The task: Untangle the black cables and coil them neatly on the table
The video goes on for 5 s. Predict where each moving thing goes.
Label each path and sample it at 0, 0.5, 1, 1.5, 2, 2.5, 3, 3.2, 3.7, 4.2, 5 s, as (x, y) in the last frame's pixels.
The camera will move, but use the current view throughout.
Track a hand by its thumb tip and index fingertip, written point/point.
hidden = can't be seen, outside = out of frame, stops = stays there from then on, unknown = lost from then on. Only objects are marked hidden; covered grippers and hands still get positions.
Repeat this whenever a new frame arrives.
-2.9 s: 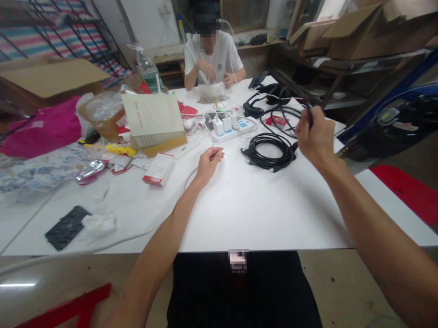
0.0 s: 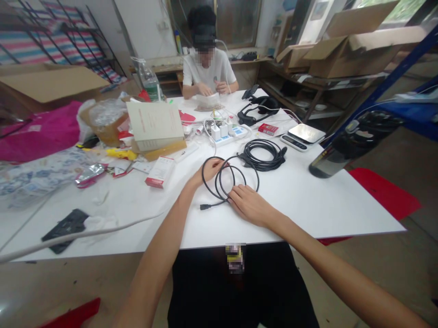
black coiled cable: (229, 179) (225, 184) (230, 184) (228, 190) stops
black coiled cable: (264, 154) (264, 154) (264, 154) (264, 154) (264, 154) (264, 154) (264, 154) (264, 154) (264, 154) (264, 154) (266, 112)
left hand: (230, 163)/(228, 169) (218, 156)/(222, 158) (224, 174)/(232, 166) (228, 171)/(231, 170) (219, 157)/(221, 156) (222, 158)/(222, 158) (223, 160)/(224, 160) (226, 164)/(226, 163) (228, 166)/(228, 166) (224, 163)/(225, 163) (221, 156)/(223, 157)
right hand: (229, 201)/(233, 201) (232, 207)/(227, 199) (236, 204)/(233, 200) (245, 263)/(238, 260) (248, 253)/(239, 247) (244, 248)/(237, 236) (256, 257)/(249, 257) (259, 257)/(254, 256) (256, 252)/(255, 261) (259, 166)/(262, 159) (275, 89)/(272, 103)

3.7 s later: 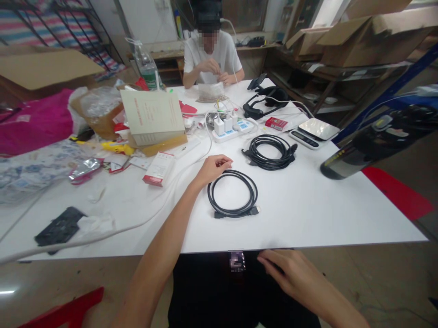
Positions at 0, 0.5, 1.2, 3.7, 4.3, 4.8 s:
black coiled cable: (270, 151) (270, 151) (281, 103) (240, 133) (226, 156) (233, 144)
left hand: (232, 163)/(232, 164) (228, 160)/(229, 160) (225, 153)/(227, 154) (205, 147)/(212, 145) (211, 143)/(219, 143) (198, 137)/(211, 157)
right hand: (261, 258)/(259, 266) (266, 165)/(270, 156) (296, 73)/(288, 92) (287, 27)/(261, 60) (224, 177)/(223, 173) (230, 169)/(235, 172)

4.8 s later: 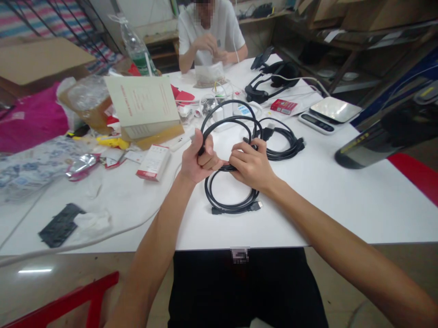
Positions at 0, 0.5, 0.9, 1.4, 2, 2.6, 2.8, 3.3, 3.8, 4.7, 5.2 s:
black coiled cable: (232, 191) (232, 191) (232, 191) (232, 191) (231, 184) (227, 183) (227, 183) (229, 191) (230, 197) stops
black coiled cable: (230, 132) (234, 152) (230, 168) (230, 177) (232, 177) (226, 178) (226, 178) (229, 187) (229, 193) stops
black coiled cable: (279, 139) (279, 139) (279, 139) (279, 139) (279, 139) (279, 139) (279, 139) (279, 139) (279, 139) (275, 138) (282, 124)
left hand: (190, 126)/(204, 149) (224, 133)/(229, 140) (223, 153)/(228, 145) (226, 165)/(227, 156) (227, 166)/(232, 157) (220, 164)/(228, 155) (229, 163)/(232, 154) (236, 158)/(234, 164) (212, 133)/(216, 135) (207, 135)/(204, 129) (206, 137)/(205, 131)
right hand: (228, 161)/(234, 164) (231, 167)/(247, 173) (230, 182)/(246, 184) (219, 209)/(239, 199) (227, 202)/(234, 197) (222, 167)/(228, 153) (225, 161)/(232, 154) (228, 150)/(234, 152) (293, 115)/(282, 128) (253, 148)/(264, 150) (270, 123)/(272, 130)

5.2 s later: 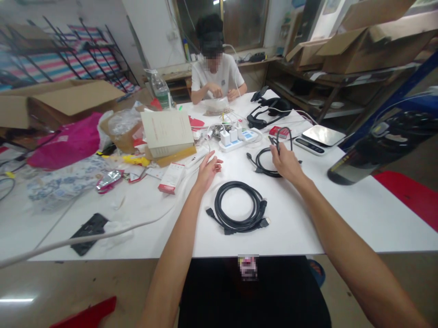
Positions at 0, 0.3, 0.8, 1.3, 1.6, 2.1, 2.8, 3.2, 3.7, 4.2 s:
black coiled cable: (239, 209) (239, 209) (239, 209) (239, 209) (239, 209) (239, 209) (239, 209) (239, 209) (239, 209) (233, 198)
black coiled cable: (238, 205) (238, 205) (238, 205) (238, 205) (238, 205) (238, 205) (238, 205) (238, 205) (238, 205) (231, 194)
black coiled cable: (279, 148) (277, 151) (233, 150) (253, 129) (249, 135) (228, 161) (233, 153) (235, 159) (244, 156) (232, 169)
left hand: (218, 157)/(215, 152) (219, 157)/(217, 152) (225, 162)/(228, 162) (213, 157)/(217, 158) (213, 158)/(218, 158) (215, 159)/(220, 159) (204, 148)/(218, 161) (221, 153)/(226, 158) (240, 184)/(243, 174) (230, 176)/(231, 170)
right hand: (269, 146)/(272, 151) (288, 136)/(281, 144) (241, 139)/(243, 151) unknown

